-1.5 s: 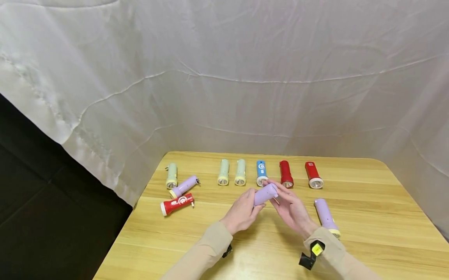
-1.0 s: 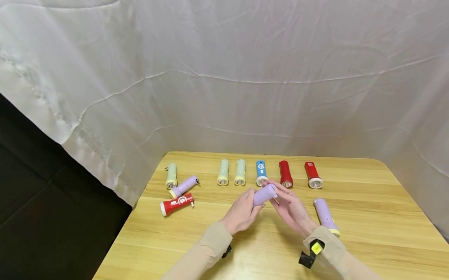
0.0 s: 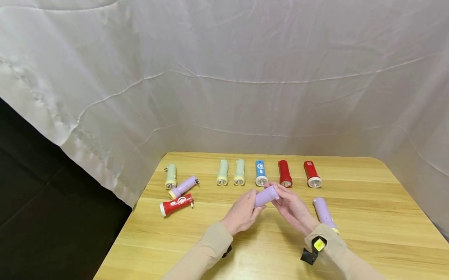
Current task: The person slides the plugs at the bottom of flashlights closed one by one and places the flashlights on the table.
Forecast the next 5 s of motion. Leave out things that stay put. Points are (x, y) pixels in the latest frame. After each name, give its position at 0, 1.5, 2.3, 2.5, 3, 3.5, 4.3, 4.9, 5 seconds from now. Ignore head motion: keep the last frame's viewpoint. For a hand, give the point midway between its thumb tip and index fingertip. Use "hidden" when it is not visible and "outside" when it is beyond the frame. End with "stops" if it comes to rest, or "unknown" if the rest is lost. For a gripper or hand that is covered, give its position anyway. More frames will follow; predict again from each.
large purple flashlight with yellow rim: (263, 198) (264, 200) (267, 199) (268, 199) (273, 203) (279, 204) (287, 207) (286, 211) (287, 211)
left hand: (264, 200) (263, 203) (267, 201) (267, 202) (274, 205) (281, 206) (291, 209) stops
right hand: (274, 185) (273, 190) (277, 187) (277, 186) (282, 183) (298, 181) (318, 186) stops

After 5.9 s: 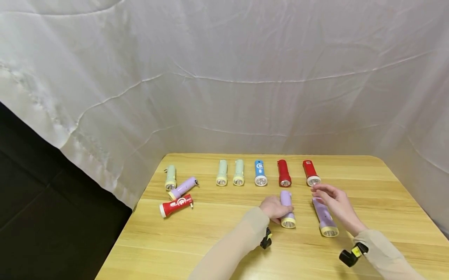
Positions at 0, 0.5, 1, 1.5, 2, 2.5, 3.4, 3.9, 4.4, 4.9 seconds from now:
left hand: (289, 210) (293, 212) (288, 210) (269, 195) (242, 184) (211, 184) (181, 194) (184, 197) (189, 199) unknown
right hand: (316, 188) (315, 188) (311, 189) (299, 187) (279, 189) (261, 190) (239, 195) stops

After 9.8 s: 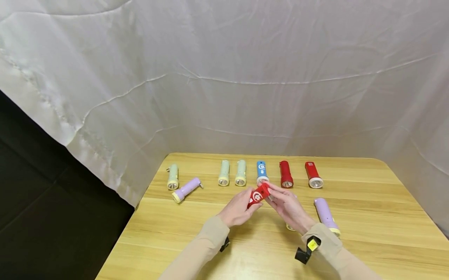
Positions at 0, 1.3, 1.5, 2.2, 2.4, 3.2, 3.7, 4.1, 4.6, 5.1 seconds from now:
red flashlight with white logo: (255, 198) (258, 198) (258, 197) (257, 198) (257, 198) (257, 199) (261, 199) (261, 196) (262, 199) (262, 206)
left hand: (261, 199) (263, 200) (263, 199) (263, 199) (262, 200) (262, 202) (263, 201) (264, 196) (265, 201) (265, 207)
right hand: (265, 184) (267, 183) (267, 182) (267, 184) (267, 184) (269, 186) (273, 185) (287, 182) (292, 185) (293, 186)

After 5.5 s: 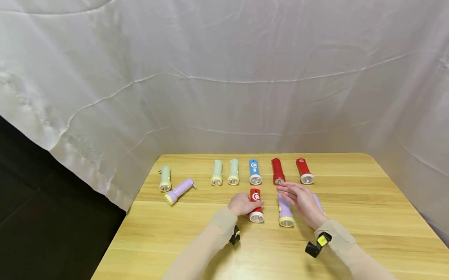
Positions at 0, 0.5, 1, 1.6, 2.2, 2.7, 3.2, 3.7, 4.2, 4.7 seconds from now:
left hand: (260, 206) (259, 205) (258, 205) (259, 205) (259, 206) (249, 198) (212, 179) (191, 175) (186, 183) (190, 186)
right hand: (286, 184) (286, 184) (286, 184) (286, 185) (286, 186) (280, 185) (264, 188) (248, 192) (244, 196) (243, 197)

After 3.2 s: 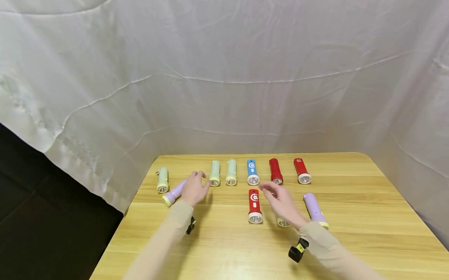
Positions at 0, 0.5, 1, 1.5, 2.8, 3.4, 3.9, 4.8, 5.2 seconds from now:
small purple flashlight with yellow rim: (176, 192) (176, 192) (179, 189) (181, 190) (192, 191) (217, 187) (231, 186) (249, 193) (249, 192)
left hand: (210, 179) (189, 176) (184, 183) (188, 187) (196, 191) (223, 187) (238, 186) (254, 192) (254, 192)
right hand: (262, 188) (245, 192) (242, 197) (241, 198) (251, 196) (262, 189) (267, 185) (261, 180) (259, 180)

